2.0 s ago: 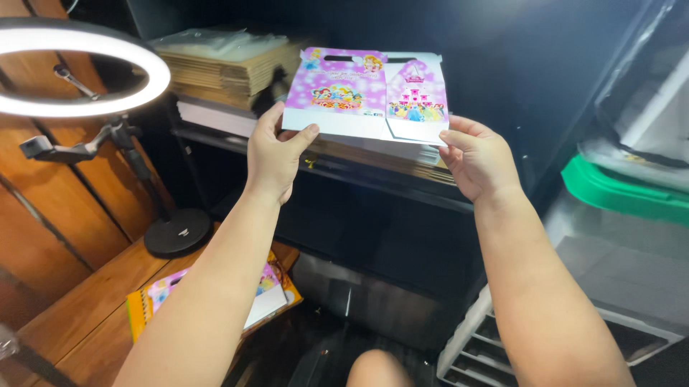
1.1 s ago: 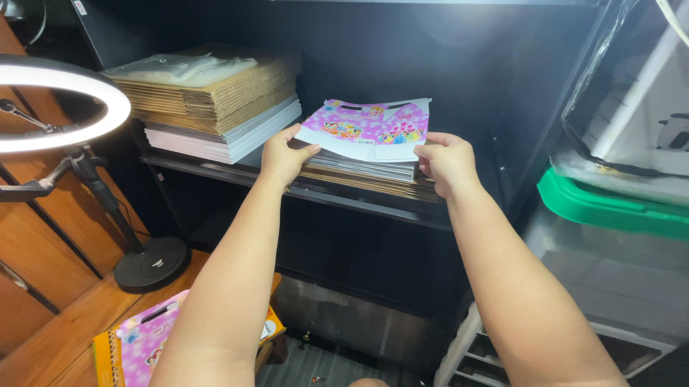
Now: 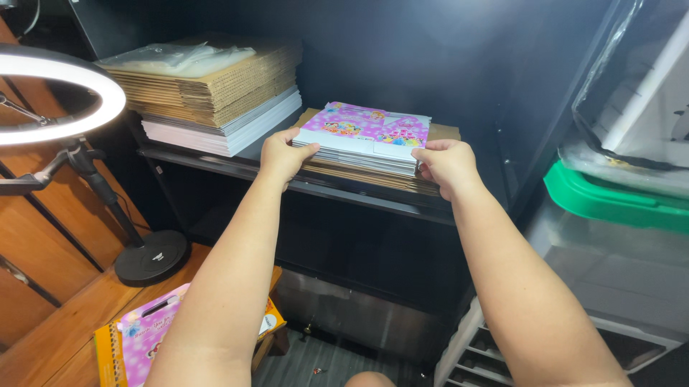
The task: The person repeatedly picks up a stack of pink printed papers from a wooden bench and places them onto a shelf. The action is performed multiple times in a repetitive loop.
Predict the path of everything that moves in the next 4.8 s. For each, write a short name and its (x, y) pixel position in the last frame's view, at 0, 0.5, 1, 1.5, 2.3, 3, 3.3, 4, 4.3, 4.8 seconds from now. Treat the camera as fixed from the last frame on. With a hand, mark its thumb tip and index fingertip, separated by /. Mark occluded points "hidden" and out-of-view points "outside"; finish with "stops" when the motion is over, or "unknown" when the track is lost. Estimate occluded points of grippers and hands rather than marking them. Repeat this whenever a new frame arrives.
pink princess-print flat paper box: (364, 129) (366, 128) (351, 125) stops
pink princess-print flat paper box: (167, 333) (167, 333) (167, 333) (167, 333) (153, 341) (154, 339) (147, 344) (134, 351) (127, 354) (132, 351)
left hand: (319, 146)/(298, 131) (318, 147)/(298, 132) (229, 235)/(216, 216) (148, 356)/(134, 345) (152, 365)/(127, 352) (141, 366)/(132, 361) (137, 363)/(127, 359) (127, 367)/(120, 367) (124, 369)/(118, 368) (128, 373)/(117, 369)
right hand: (413, 154)/(425, 149) (413, 151)/(426, 145) (384, 167)/(385, 159) (284, 261)/(282, 254) (251, 322)/(262, 298) stops

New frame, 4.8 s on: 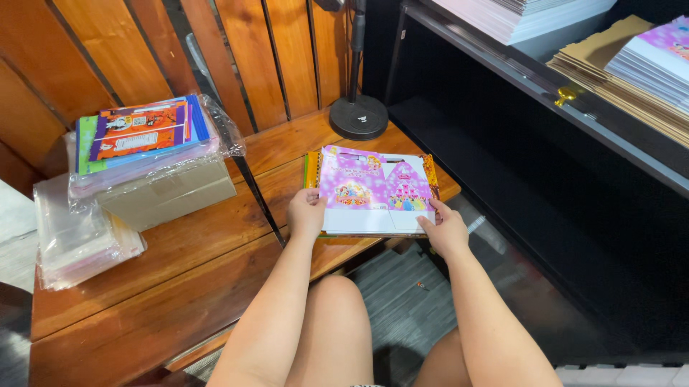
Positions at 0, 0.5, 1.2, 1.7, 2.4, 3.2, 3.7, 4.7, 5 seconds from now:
pink princess-print flat paper box: (377, 191) (381, 190) (385, 191) (403, 141) (636, 45) outside outside outside outside
left hand: (325, 200)/(318, 193) (329, 197)/(325, 190) (335, 202)/(331, 191) (342, 158)/(333, 145) (546, 72)/(532, 32) outside (682, 23)/outside (667, 37)/(652, 18) (645, 43)/(639, 21)
right hand: (420, 219)/(433, 201) (418, 219)/(434, 202) (435, 212)/(442, 198) (471, 170)/(480, 151) outside outside outside outside outside

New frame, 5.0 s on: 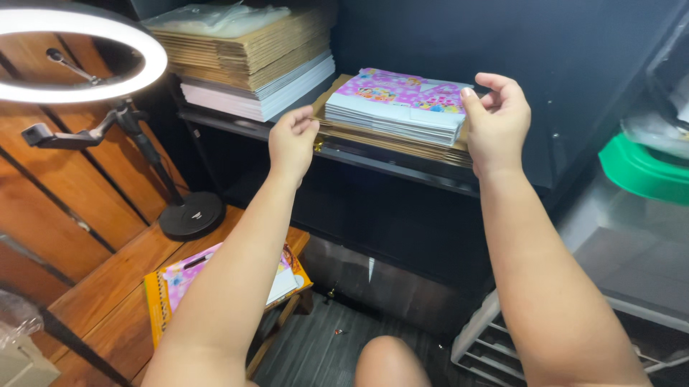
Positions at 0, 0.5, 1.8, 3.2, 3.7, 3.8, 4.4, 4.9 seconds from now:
left hand: (316, 121)/(309, 107) (208, 294)/(208, 285) (181, 324)/(168, 313) (171, 306)/(170, 307) (172, 315)/(167, 314) (168, 319)/(163, 318) stops
right hand: (466, 90)/(476, 77) (325, 220)/(325, 213) (279, 286)/(287, 263) (279, 289)/(287, 265) (279, 285)/(288, 265) (279, 285)/(287, 265) (278, 273)/(283, 263) (275, 268)/(275, 257)

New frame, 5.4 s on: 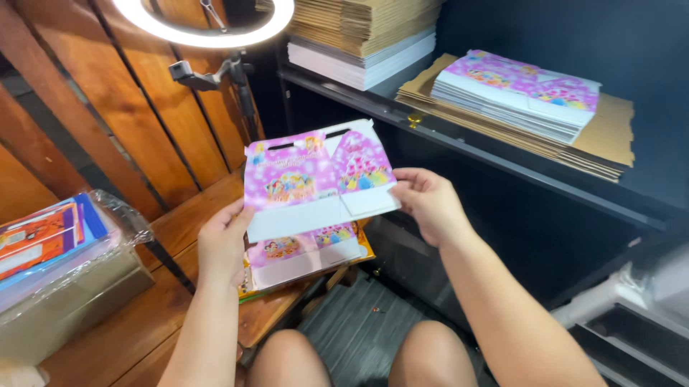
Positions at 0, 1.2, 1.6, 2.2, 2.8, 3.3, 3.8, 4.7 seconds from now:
pink princess-print flat paper box: (320, 180) (533, 53) (520, 72) (514, 81) (515, 84) (462, 83) stops
pink princess-print flat paper box: (304, 250) (304, 250) (304, 250) (304, 250) (304, 250) (304, 250) (304, 250) (297, 233)
left hand: (255, 206)/(249, 200) (479, 73)/(451, 40) (468, 82)/(447, 55) (464, 92)/(444, 67) (462, 94)/(441, 75) (391, 114)/(377, 96) (264, 251)/(245, 238) (266, 265)/(250, 252)
right hand: (386, 191)/(390, 173) (598, 90)/(616, 83) (579, 97)/(596, 92) (570, 111)/(584, 108) (571, 115)/(582, 110) (567, 89)/(575, 78) (411, 180)/(412, 172) (340, 246)/(354, 227)

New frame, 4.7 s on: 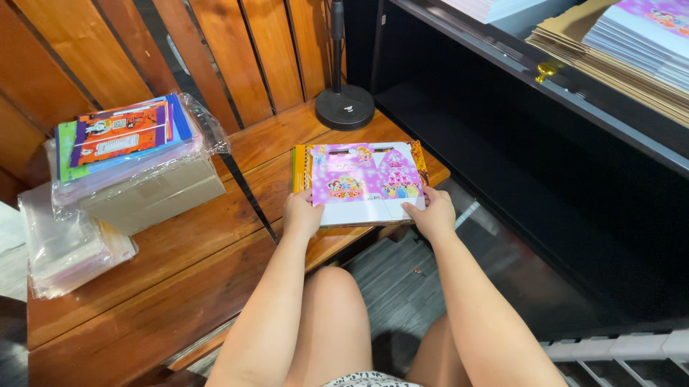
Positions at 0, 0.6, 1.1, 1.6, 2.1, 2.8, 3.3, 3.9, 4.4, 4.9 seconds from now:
pink princess-print flat paper box: (367, 184) (364, 182) (365, 181) (365, 182) (364, 181) (374, 176) (480, 110) outside outside outside
left hand: (325, 207)/(312, 191) (322, 206)/(310, 190) (319, 191)/(315, 190) (318, 197)/(310, 184) (317, 197)/(309, 183) (318, 190)/(311, 176) (372, 142)/(363, 116) outside outside (665, 8)/outside
right hand: (405, 207)/(425, 190) (403, 205)/(423, 188) (403, 206)/(423, 188) (406, 206)/(421, 189) (409, 199)/(419, 190) (432, 196)/(434, 184) (576, 157)/(578, 131) outside outside outside

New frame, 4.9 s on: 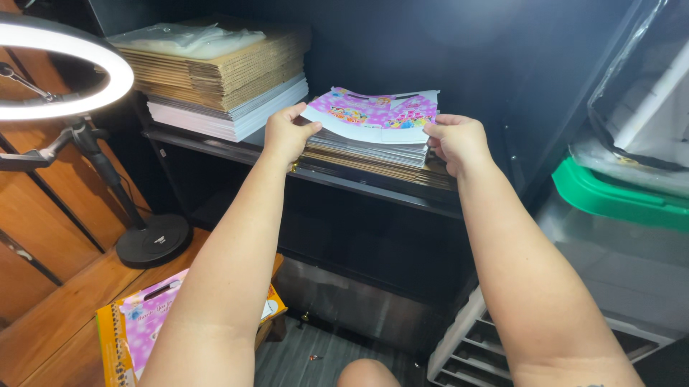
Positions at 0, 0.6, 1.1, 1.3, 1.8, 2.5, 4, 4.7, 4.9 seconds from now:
pink princess-print flat paper box: (169, 320) (169, 320) (169, 320) (169, 320) (169, 320) (158, 330) (145, 333) stops
left hand: (321, 124)/(301, 104) (324, 130)/(306, 114) (319, 128)/(300, 114) (288, 145)/(277, 132) (135, 355)/(126, 346) (136, 360)/(112, 349) (127, 364)/(115, 353) (138, 351)/(120, 342) (140, 350)/(122, 342)
right hand: (423, 128)/(434, 121) (423, 135)/(436, 133) (431, 125)/(441, 116) (412, 130)/(413, 117) (302, 251)/(300, 244) (249, 303)/(259, 284) (250, 309)/(258, 291) (249, 308)/(260, 287) (252, 303)/(261, 286)

